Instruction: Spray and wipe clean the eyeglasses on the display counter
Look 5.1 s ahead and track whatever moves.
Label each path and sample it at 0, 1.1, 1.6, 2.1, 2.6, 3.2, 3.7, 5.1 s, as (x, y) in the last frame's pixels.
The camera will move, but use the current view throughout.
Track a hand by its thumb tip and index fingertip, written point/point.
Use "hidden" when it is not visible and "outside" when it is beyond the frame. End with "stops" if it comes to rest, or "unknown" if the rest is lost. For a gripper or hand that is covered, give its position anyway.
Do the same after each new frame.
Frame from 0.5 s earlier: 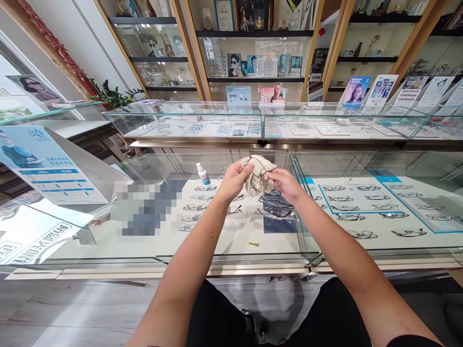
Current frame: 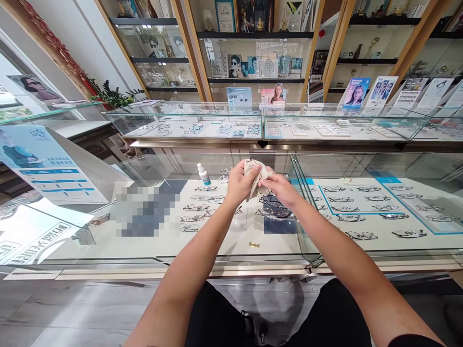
thin-framed eyeglasses: (262, 177) (274, 159) (265, 167) (267, 166) (262, 139) (266, 100) (263, 102) (271, 96)
beige cleaning cloth: (255, 176) (244, 179) (248, 173) (249, 175) (233, 153) (226, 127) (227, 124) (228, 122)
left hand: (263, 164)/(258, 171) (255, 162)/(243, 171) (270, 174)/(254, 148) (271, 178)/(260, 154) (260, 145)/(233, 121) (258, 109)/(215, 74) (259, 112)/(221, 88) (259, 107)/(233, 88)
right hand: (259, 180)/(259, 187) (280, 160)/(280, 166) (273, 170)/(275, 177) (274, 171)/(276, 178) (303, 146)/(302, 135) (304, 110)/(309, 94) (288, 118)/(310, 92) (305, 112)/(305, 85)

